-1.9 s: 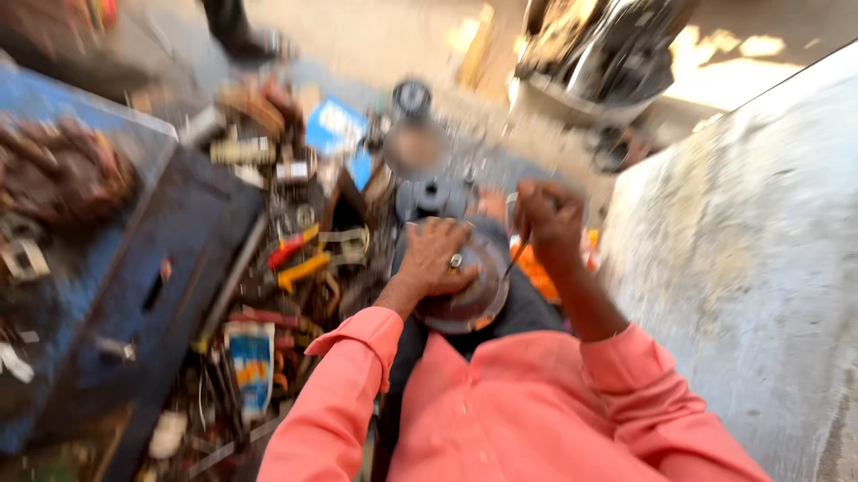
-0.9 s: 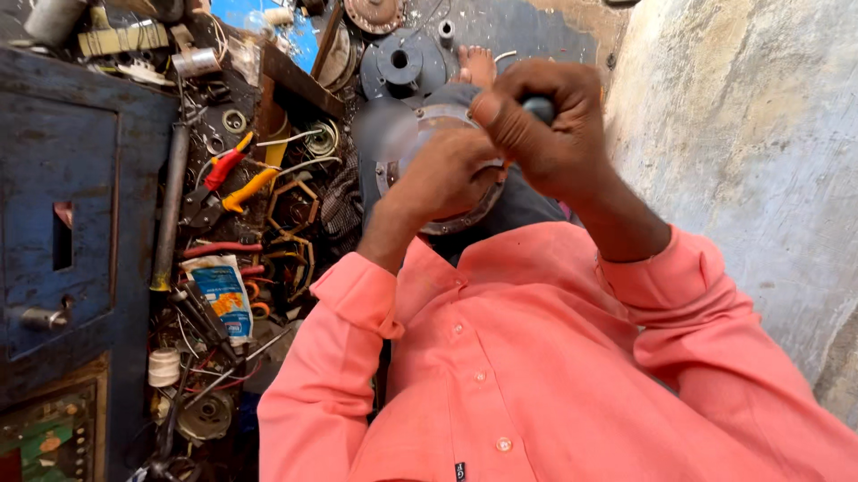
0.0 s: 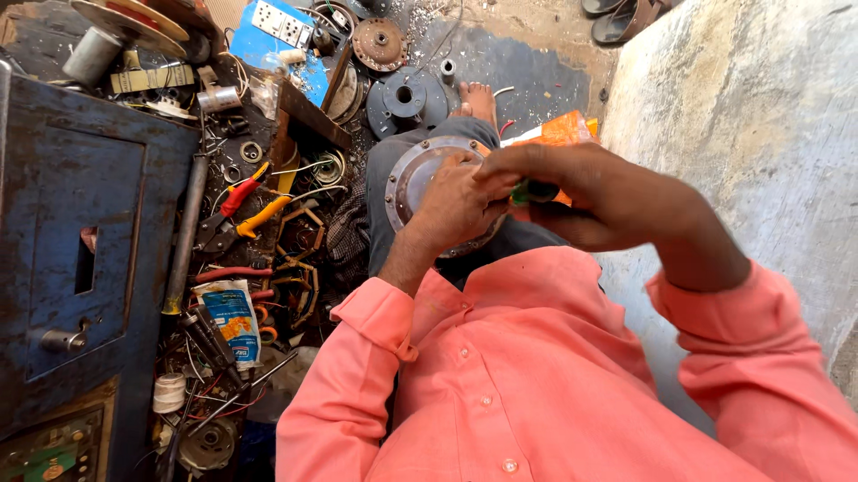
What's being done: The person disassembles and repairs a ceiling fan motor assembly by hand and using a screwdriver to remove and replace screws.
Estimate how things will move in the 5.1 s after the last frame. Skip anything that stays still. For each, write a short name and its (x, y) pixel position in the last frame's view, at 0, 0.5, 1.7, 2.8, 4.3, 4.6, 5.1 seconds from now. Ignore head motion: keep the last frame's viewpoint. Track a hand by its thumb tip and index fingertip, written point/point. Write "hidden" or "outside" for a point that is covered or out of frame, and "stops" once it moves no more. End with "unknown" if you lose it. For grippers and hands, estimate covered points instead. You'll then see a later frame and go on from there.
round ceiling fan motor: (446, 195) (438, 190) (459, 195) (465, 188) (450, 181) (449, 181) (438, 185)
green-handled screwdriver with yellow shaft: (523, 193) (512, 178) (556, 156) hidden hidden hidden hidden
left hand: (509, 206)/(518, 185) (462, 177)/(435, 119) (473, 177)/(453, 132) (476, 177)/(453, 131) (464, 164)/(445, 118) (459, 157)/(439, 115) (452, 176)/(435, 121)
right hand: (505, 213)/(475, 162) (495, 187)/(489, 142) (559, 151)/(560, 182) (569, 204)/(575, 201) (515, 146)/(532, 169) (514, 143)/(533, 155) (501, 139)/(521, 158)

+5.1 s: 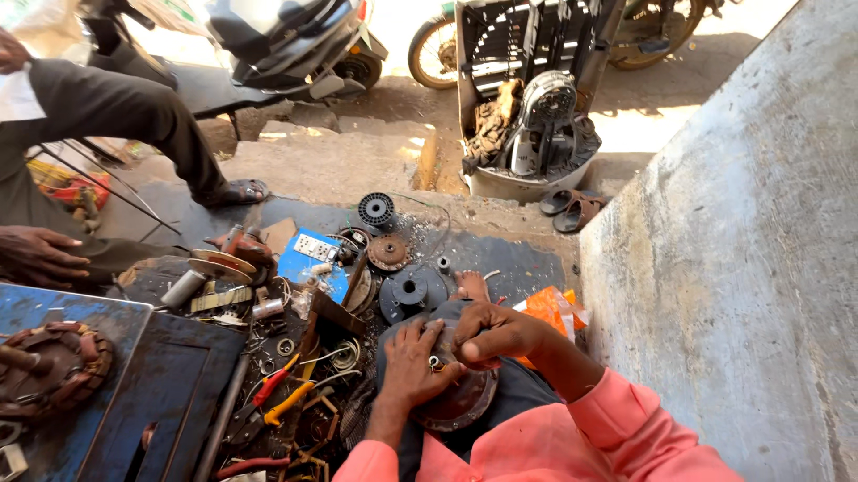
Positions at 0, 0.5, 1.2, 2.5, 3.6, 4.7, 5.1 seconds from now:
round ceiling fan motor: (445, 379) (454, 384) (446, 381) (455, 390) (452, 389) (448, 378) (460, 350)
green-handled screwdriver with yellow shaft: hidden hidden hidden hidden hidden (475, 306) (567, 297)
left hand: (457, 370)/(440, 324) (462, 373)/(463, 316) (456, 355)/(447, 315) (464, 375)/(448, 322) (465, 369)/(447, 319) (457, 360)/(444, 321) (467, 337)/(417, 326)
right hand: (472, 356)/(495, 365) (460, 374)/(475, 371) (433, 299)/(443, 315) (479, 332)/(496, 345) (469, 319)/(481, 333) (454, 292)/(457, 306) (577, 239)/(579, 275)

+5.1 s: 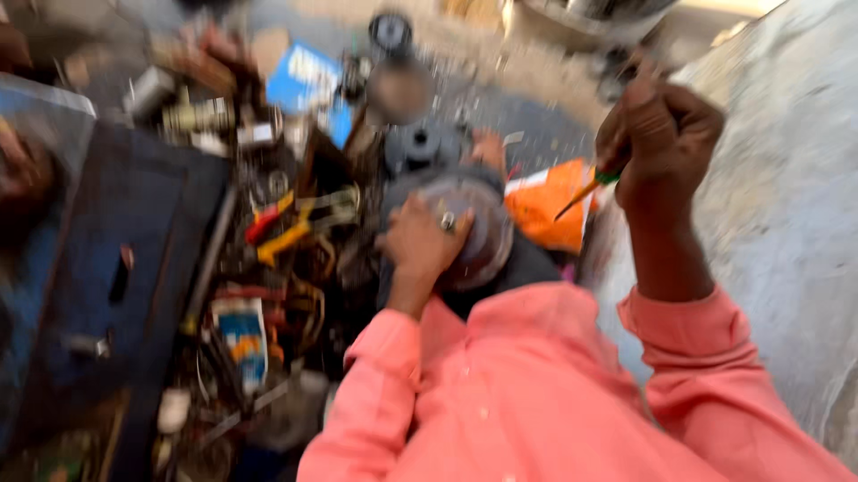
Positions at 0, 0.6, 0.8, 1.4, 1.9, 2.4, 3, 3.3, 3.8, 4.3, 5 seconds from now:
round ceiling fan motor: (456, 232) (459, 251) (462, 250) (457, 249) (469, 252) (474, 260) (475, 251) (476, 251) (477, 258) stops
green-handled screwdriver with yellow shaft: (601, 179) (524, 255) (521, 257) (498, 282) (511, 309) (496, 290) (520, 273) (506, 266) (536, 279) (498, 268) (520, 264)
left hand: (465, 219)/(411, 203) (503, 289)/(509, 284) (503, 292)/(512, 283) (508, 283)/(507, 239) (492, 248)/(473, 201) (495, 244)/(469, 200) (498, 243)/(473, 200) (496, 244)/(471, 199) (497, 246)/(472, 201) (499, 241)/(467, 195) (495, 238)/(466, 192)
right hand: (634, 104)/(620, 154) (502, 266)/(517, 281) (510, 283)/(519, 281) (508, 314)/(498, 294) (498, 318)/(463, 283) (511, 298)/(490, 272) (521, 262)/(520, 235) (509, 246)/(519, 219) (551, 301)/(574, 285) (526, 239)/(535, 259) (505, 251)/(519, 264)

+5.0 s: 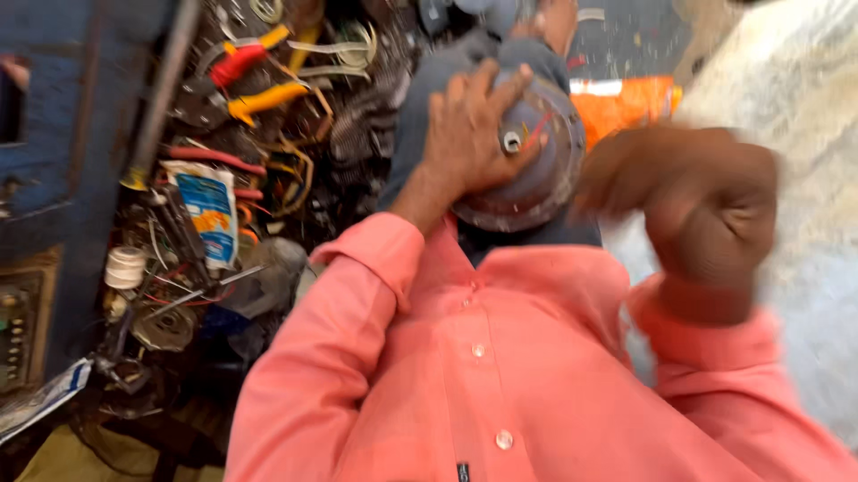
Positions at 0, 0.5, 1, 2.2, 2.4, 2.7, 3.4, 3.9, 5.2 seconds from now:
round ceiling fan motor: (511, 154) (513, 144) (511, 145) (505, 149) (496, 137) (510, 139) (518, 147) (505, 153) (514, 148)
green-handled screwdriver with yellow shaft: (626, 195) (645, 197) hidden (607, 207) (670, 224) (665, 247) (655, 286) (627, 214) (688, 269)
right hand: (686, 188)/(658, 205) (793, 205)/(716, 201) (682, 268)/(632, 245) (704, 135)/(638, 170) (637, 332)/(640, 289) (634, 267)/(641, 258) (720, 340)/(657, 285) (714, 209)/(643, 229) (682, 338)/(721, 285)

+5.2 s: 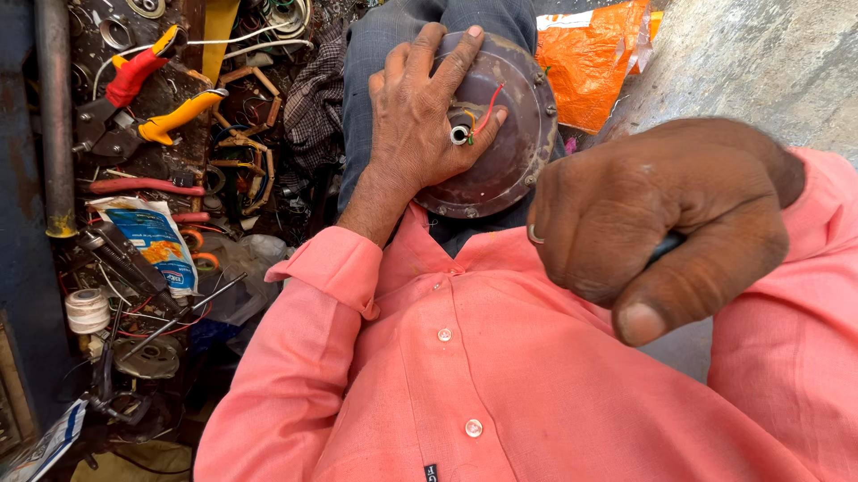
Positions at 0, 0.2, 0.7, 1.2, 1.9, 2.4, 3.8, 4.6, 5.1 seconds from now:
round ceiling fan motor: (471, 126) (470, 125) (466, 124) (470, 128) (465, 138) (445, 153) (427, 157) (439, 136) (439, 141)
green-handled screwdriver with yellow shaft: (652, 245) (652, 247) (567, 196) (645, 153) (672, 155) (574, 170) (108, 226) (105, 257) (105, 219)
left hand: (498, 119)/(476, 32) (498, 116)/(474, 29) (494, 114)/(465, 34) (487, 144)/(480, 96) (486, 134)/(473, 85) (514, 243)/(458, 162) (120, 254)/(67, 252) (112, 162)/(65, 136) (123, 181)/(75, 172)
right hand: (650, 327)/(691, 255) (631, 335)/(678, 263) (606, 222)/(619, 251) (845, 98)/(748, 155) outside/(760, 162) (822, 59)/(697, 140) (440, 144)/(441, 114) (450, 125)/(458, 108) (442, 133)/(459, 122)

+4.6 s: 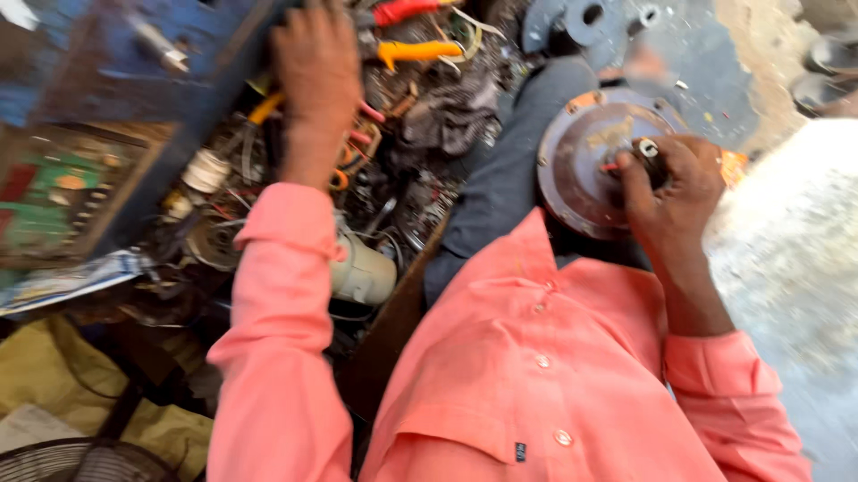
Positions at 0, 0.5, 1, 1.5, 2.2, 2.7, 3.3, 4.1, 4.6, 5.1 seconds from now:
green-handled screwdriver with yellow shaft: (271, 103) (296, 72) (323, 40) (369, 18) stops
grey metal pipe: (335, 6) (335, 6) (335, 6) (335, 6) (318, 5) (339, 8) (592, 101) (695, 61) (348, 8) (341, 13)
left hand: (339, 38)/outside (338, 56)/(314, 26) outside (296, 63)/(285, 43) (282, 70)/(268, 59) (294, 62)/(276, 46) (515, 205)/(525, 143) (572, 188)/(590, 119) (314, 79)/(318, 34) (394, 139)/(388, 113)
right hand: (624, 161)/(642, 152) (613, 164)/(633, 163) (639, 170)/(653, 175) (633, 169)/(639, 169) (619, 167)/(639, 149) (624, 163)/(635, 152) (622, 174)/(634, 163) (629, 163)/(629, 146) (648, 155)/(680, 140) (646, 145)/(659, 108)

